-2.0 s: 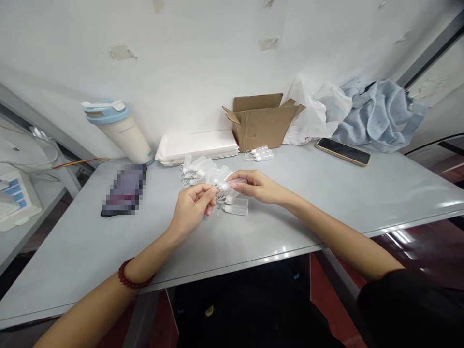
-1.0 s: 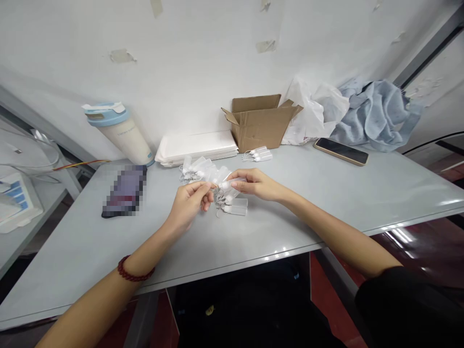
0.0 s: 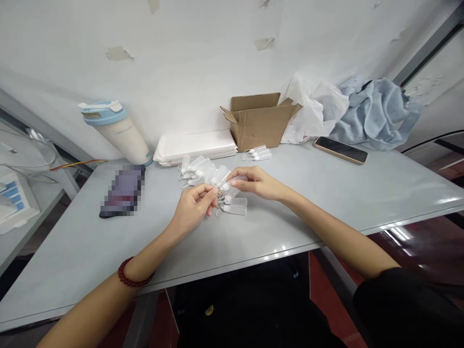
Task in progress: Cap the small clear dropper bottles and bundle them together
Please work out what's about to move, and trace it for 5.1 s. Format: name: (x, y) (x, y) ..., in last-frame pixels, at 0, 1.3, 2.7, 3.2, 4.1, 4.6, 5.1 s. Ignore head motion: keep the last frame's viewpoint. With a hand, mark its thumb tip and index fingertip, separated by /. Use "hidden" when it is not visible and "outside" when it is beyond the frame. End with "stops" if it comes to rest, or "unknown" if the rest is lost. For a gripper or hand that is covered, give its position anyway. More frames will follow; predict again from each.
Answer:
small clear dropper bottle: (263, 157) (262, 157) (254, 185) (244, 190) (238, 192) stops
left hand: (219, 190)/(217, 202) (217, 189)/(212, 203) (218, 186)/(220, 191) (222, 191)/(222, 197) (225, 196)/(226, 201) stops
right hand: (230, 184)/(228, 186) (265, 160)/(258, 157) (241, 181)/(242, 186) (235, 192)/(235, 197) (234, 193)/(234, 198) stops

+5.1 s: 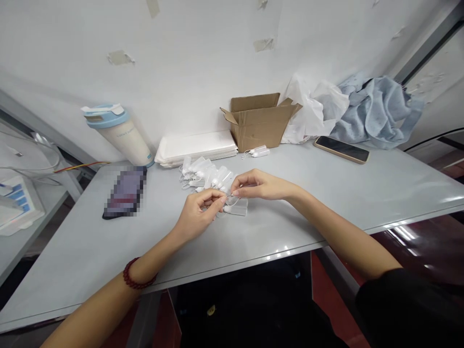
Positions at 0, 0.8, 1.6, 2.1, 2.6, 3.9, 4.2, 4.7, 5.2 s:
small clear dropper bottle: (237, 194) (236, 192) (235, 188) (235, 189) (235, 190) (231, 178) (228, 175) hidden hidden
left hand: (227, 199)/(228, 204) (228, 202)/(229, 208) (222, 197)/(222, 206) (222, 198)/(222, 207) (223, 199)/(223, 208) (216, 188)/(215, 199) (214, 186)/(214, 194) (213, 185)/(213, 195) (211, 184)/(210, 198)
right hand: (234, 196)/(234, 200) (232, 197)/(230, 194) (234, 191)/(235, 195) (234, 193)/(234, 197) (232, 193)/(234, 198) (235, 172)/(233, 171) (251, 155)/(251, 156) (265, 157)/(258, 151) (260, 161)/(257, 157)

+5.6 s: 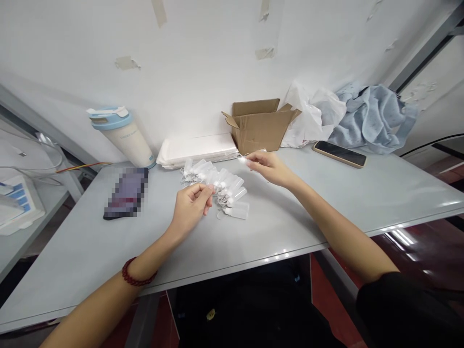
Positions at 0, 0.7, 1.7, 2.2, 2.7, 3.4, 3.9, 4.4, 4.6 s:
small clear dropper bottle: (249, 162) (244, 182) (241, 186) (241, 187) (242, 187) (239, 191) (237, 194) stops
left hand: (213, 186)/(212, 200) (221, 193)/(222, 201) (223, 194)/(224, 206) (223, 195)/(223, 208) (224, 195)/(225, 207) (224, 196)/(226, 206) (224, 198)/(224, 209) stops
right hand: (247, 163)/(244, 166) (242, 179)/(239, 185) (240, 184)/(237, 190) (240, 185)/(237, 191) (242, 185)/(238, 192) (239, 189)/(235, 194) (237, 193)/(233, 195) stops

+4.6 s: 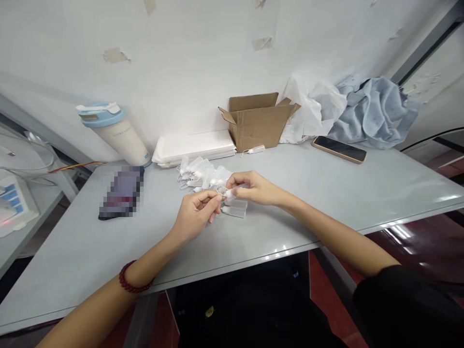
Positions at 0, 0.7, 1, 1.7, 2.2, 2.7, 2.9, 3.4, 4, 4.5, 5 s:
small clear dropper bottle: (257, 149) (257, 149) (257, 150) (260, 155) (244, 164) (239, 182) (239, 182) (236, 188) (236, 189) (236, 190) (238, 194)
left hand: (223, 197)/(222, 209) (194, 172)/(197, 176) (190, 170)/(194, 179) (202, 181)/(208, 194) (214, 187)/(218, 199) (219, 190)/(221, 200) (222, 194)/(221, 205) (220, 191)/(223, 197) (221, 191)/(224, 199) (222, 193)/(225, 199) (224, 198)/(227, 206)
right hand: (233, 193)/(230, 194) (251, 157)/(249, 153) (257, 160)/(251, 150) (259, 158)/(255, 156) (246, 161)/(244, 164) (238, 179)/(237, 183) (239, 179)/(237, 184) (236, 184)/(234, 188) (236, 185)/(233, 189) (237, 187)/(233, 189) (239, 191)/(235, 195)

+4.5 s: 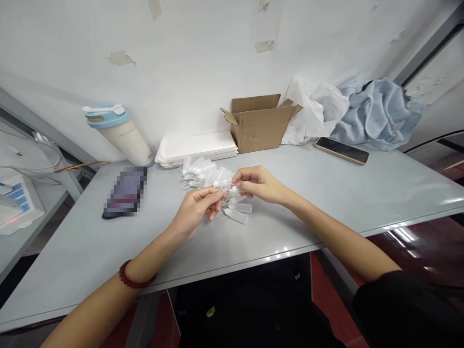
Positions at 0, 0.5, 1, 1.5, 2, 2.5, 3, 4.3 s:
small clear dropper bottle: (239, 189) (241, 194) (241, 197) (241, 199) (241, 199) (241, 198) (239, 196) (223, 175)
left hand: (224, 193)/(227, 200) (227, 198)/(229, 207) (230, 202)/(230, 211) (230, 203)/(225, 216) (230, 204)/(225, 217) (229, 202)/(229, 214) (228, 201)/(229, 209) (203, 178)/(205, 185)
right hand: (239, 187)/(235, 190) (241, 191)/(237, 196) (241, 194)/(239, 199) (239, 197)/(238, 201) (238, 198)/(237, 202) (238, 196)/(237, 200) (239, 192)/(237, 196) (239, 168)/(241, 174)

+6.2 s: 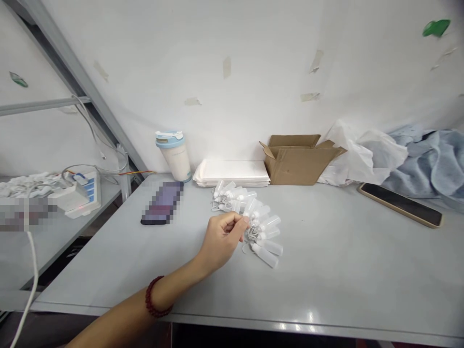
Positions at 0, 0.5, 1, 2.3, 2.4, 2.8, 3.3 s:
small clear dropper bottle: (249, 210) (250, 210) (252, 207) (249, 208) (250, 208) (234, 214) (234, 214)
flat white paper carton: (232, 169) (232, 169) (232, 169) (227, 170) (227, 170) (230, 171) (261, 183)
left hand: (248, 218)/(245, 236) (250, 219)/(248, 236) (250, 220)/(247, 235) (250, 218)/(243, 237) (251, 218)/(244, 237) (219, 187)/(222, 193) (229, 201)/(230, 195)

